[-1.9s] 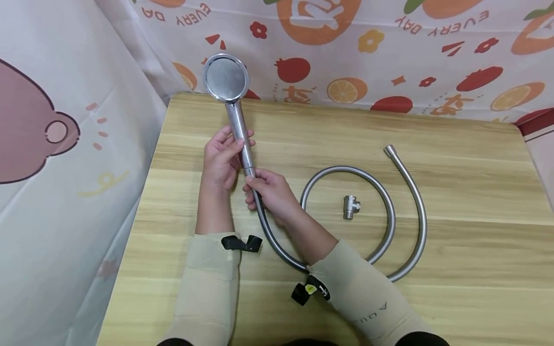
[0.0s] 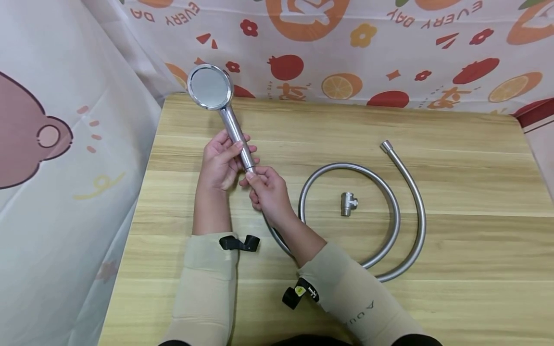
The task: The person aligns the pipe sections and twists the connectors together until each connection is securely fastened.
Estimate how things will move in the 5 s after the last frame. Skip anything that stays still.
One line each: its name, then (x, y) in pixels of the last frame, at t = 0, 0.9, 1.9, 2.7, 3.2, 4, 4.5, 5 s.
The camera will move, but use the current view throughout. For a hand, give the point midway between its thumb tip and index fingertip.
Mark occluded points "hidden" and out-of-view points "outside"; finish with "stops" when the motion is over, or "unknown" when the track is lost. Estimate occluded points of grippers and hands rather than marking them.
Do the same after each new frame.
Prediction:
chrome shower head: (226, 112) (228, 113) (226, 110) (225, 110) (228, 110) (231, 114) (231, 124) (233, 132)
left hand: (227, 132) (229, 133) (225, 131) (227, 129) (227, 130) (228, 133) (227, 141) (226, 145)
right hand: (232, 171) (230, 176) (227, 175) (228, 178) (231, 174) (229, 175) (258, 189) (308, 187)

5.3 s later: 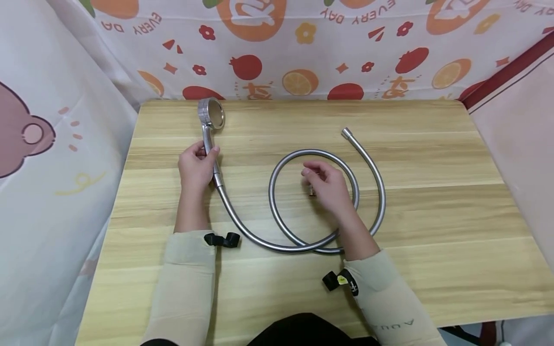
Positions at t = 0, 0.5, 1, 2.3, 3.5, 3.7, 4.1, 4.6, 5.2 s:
flexible metal shower hose: (312, 152) (311, 152) (313, 153) (314, 153) (322, 157) stops
left hand: (198, 144) (193, 150) (189, 156) (281, 152) (298, 157) (296, 155) (296, 155) (297, 156) (297, 159)
right hand: (289, 168) (311, 168) (344, 146) (353, 134) (335, 140) (335, 137) (337, 137) (339, 136) (341, 133)

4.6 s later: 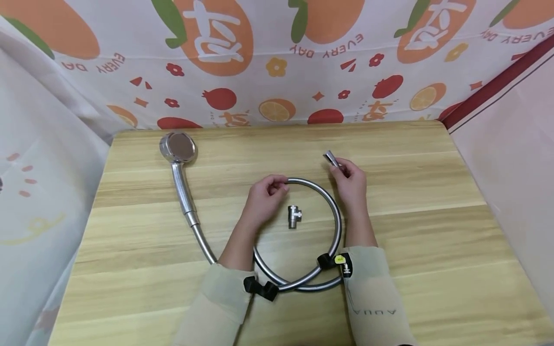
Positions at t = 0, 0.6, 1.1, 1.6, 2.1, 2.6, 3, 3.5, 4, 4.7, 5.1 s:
metal T-shaped connector: (294, 216) (294, 216) (295, 216) (295, 216) (293, 185) (296, 154) (292, 153) (292, 154) (296, 155) stops
left hand: (274, 185) (275, 188) (282, 208) (282, 217) (280, 182) (279, 149) (277, 148) (278, 149) (282, 151) stops
right hand: (318, 162) (319, 159) (317, 158) (317, 158) (316, 158) (315, 159) (311, 163) (304, 166) (298, 170) stops

